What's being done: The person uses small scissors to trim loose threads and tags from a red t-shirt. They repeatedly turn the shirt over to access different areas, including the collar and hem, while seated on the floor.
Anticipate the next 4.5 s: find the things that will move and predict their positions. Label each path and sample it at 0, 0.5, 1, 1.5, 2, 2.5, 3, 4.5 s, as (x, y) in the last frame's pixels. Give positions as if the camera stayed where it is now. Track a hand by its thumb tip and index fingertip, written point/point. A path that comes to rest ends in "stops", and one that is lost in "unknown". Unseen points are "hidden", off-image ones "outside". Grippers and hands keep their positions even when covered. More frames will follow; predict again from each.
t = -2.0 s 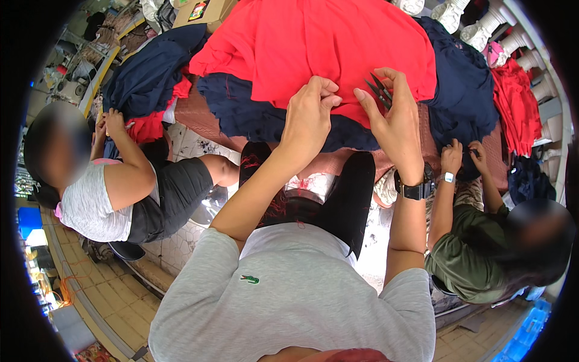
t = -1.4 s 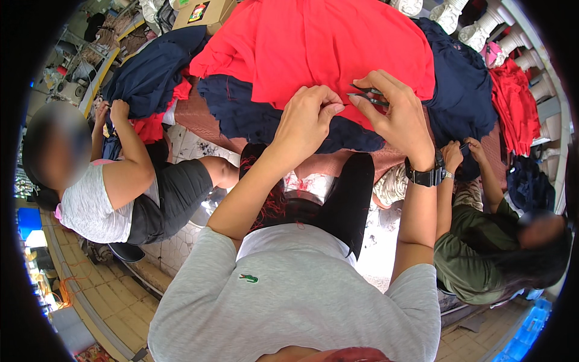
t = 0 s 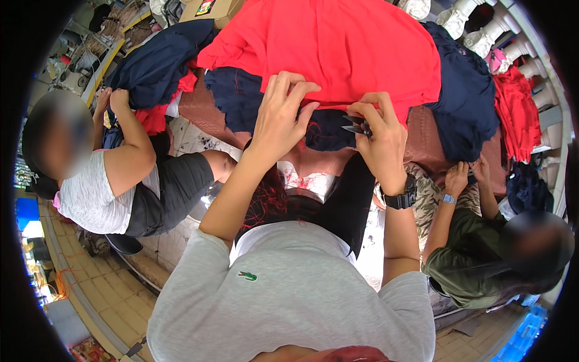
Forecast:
small black thread scissors: (358, 126) (381, 109) (415, 73) (359, 82) (372, 72) (390, 76) (428, 36) (322, 58)
red t-shirt with small logo: (333, 54) (328, 47) (324, 42) (317, 34) (312, 40) (311, 39) (319, 44) (318, 48)
left hand: (313, 102)/(314, 92) (308, 65)/(306, 59) (268, 52)/(265, 39) (211, 42)/(206, 38) (199, 56)/(215, 47) (183, 58)/(201, 48) (239, 57)/(256, 40) (287, 37)/(289, 42)
right hand: (363, 129)/(355, 111) (377, 102)/(387, 85) (404, 67)/(411, 55) (353, 80)/(366, 61) (374, 69)/(381, 54) (375, 68)/(382, 61) (411, 39)/(419, 28) (309, 61)/(315, 52)

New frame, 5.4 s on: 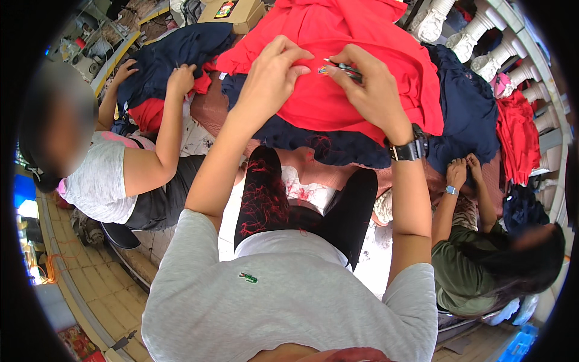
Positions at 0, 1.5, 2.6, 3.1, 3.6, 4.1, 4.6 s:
small black thread scissors: (346, 70) (420, 71) (298, 37) (297, 28) hidden hidden hidden
red t-shirt with small logo: (335, 68) (332, 67) (317, 91) (310, 87) outside (190, 62) (333, 56)
left hand: (304, 66)/(308, 55) (278, 67)/(272, 59) (222, 145)/(226, 142) (191, 119)/(186, 119) unknown
right hand: (333, 70)/(341, 64) (416, 73)/(418, 57) (301, 37)/(293, 34) (307, 24)/(299, 20) unknown

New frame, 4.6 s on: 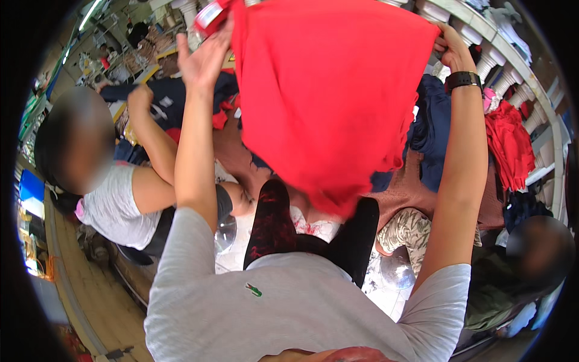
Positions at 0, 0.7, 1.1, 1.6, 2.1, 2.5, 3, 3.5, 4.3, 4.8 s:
small black thread scissors: hidden (439, 93) (439, 81) (435, 86) (435, 87) (448, 70) hidden hidden hidden hidden
red t-shirt with small logo: (330, 95) (334, 106) (330, 111) (331, 113) (329, 114) (326, 114) (299, 59) (293, 51) (310, 45) (316, 28)
left hand: (190, 38)/(221, 28) (251, 83)/(250, 84) (256, 101)/(248, 97) (271, 158)/(268, 159) (270, 165)/(273, 164) (227, 92)/(224, 103) (147, 5)/outside outside unknown
right hand: (428, 18)/(431, 26) (437, 64)/(435, 64) (419, 72)/(419, 68) (415, 81)/(425, 88) (413, 81)/(420, 87) (429, 60)/(431, 67) (449, 10)/(442, 8) (453, 18)/(447, 4) unknown

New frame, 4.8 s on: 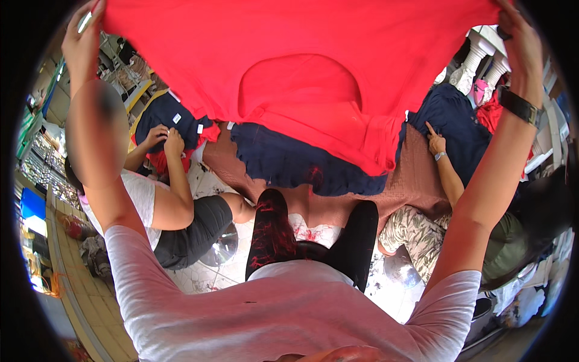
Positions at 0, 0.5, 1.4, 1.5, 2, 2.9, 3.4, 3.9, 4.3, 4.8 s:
small black thread scissors: hidden hidden (395, 151) (395, 149) (404, 159) (394, 168) (421, 154) (401, 67) (401, 68) (405, 72)
red t-shirt with small logo: (299, 36) (304, 77) (324, 105) (325, 104) (331, 100) (332, 104) (326, 105) (318, 108) (317, 112) (314, 95)

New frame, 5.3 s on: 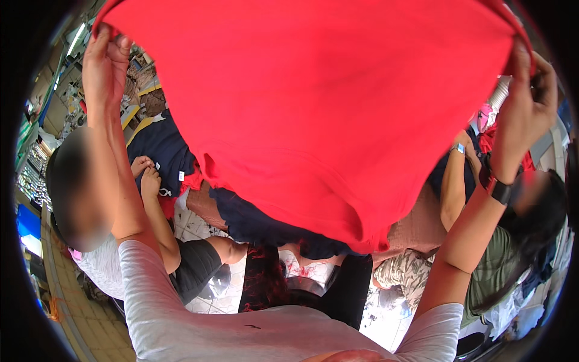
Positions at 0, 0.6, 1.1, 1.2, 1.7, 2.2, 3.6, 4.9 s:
small black thread scissors: (412, 81) (412, 50) hidden hidden hidden (417, 185) (388, 199) (340, 236)
red t-shirt with small logo: (312, 95) (315, 40) (326, 79) (326, 79) (326, 79) (326, 79) hidden hidden
red t-shirt with large striped logo: hidden (309, 169) (315, 165) (316, 160) (313, 154) (305, 160) (317, 160) (320, 166)
left hand: (109, 30)/(121, 16) (236, 40)/(241, 33) (297, 97)/(293, 92) (296, 95)/(288, 92) (273, 86)/(283, 91) (271, 211)/(269, 209) (329, 211)/(323, 204) (327, 222)/(326, 223)
right hand: (511, 46)/(515, 43) (402, 49)/(402, 46) (377, 138)/(382, 134) (370, 147)/(376, 140) (378, 142)/(383, 140) (397, 183)/(403, 178) (367, 192)/(369, 192) (346, 221)/(329, 240)

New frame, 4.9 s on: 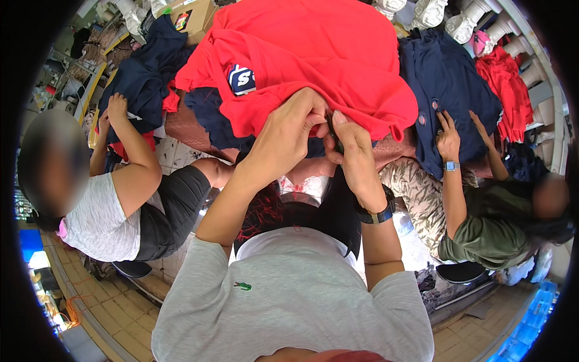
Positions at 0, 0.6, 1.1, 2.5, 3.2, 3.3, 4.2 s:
small black thread scissors: (333, 132) (378, 141) (414, 149) (371, 157) (348, 154) (351, 151) (407, 117)
red t-shirt with large striped logo: (303, 63) (303, 69) (304, 78) (305, 72) (301, 70) (303, 71) (294, 62)
left hand: (315, 115)/(314, 115) (294, 160)/(289, 150) (273, 142)/(267, 114) (335, 121)/(330, 127) (334, 127)/(331, 128) (329, 130)/(326, 130) (318, 112)/(313, 90)
right hand: (340, 113)/(319, 139) (352, 133)/(348, 158) (391, 121)/(395, 137) (349, 137)/(358, 145) (350, 127)/(337, 144) (352, 126)/(342, 146) (373, 95)/(377, 99)

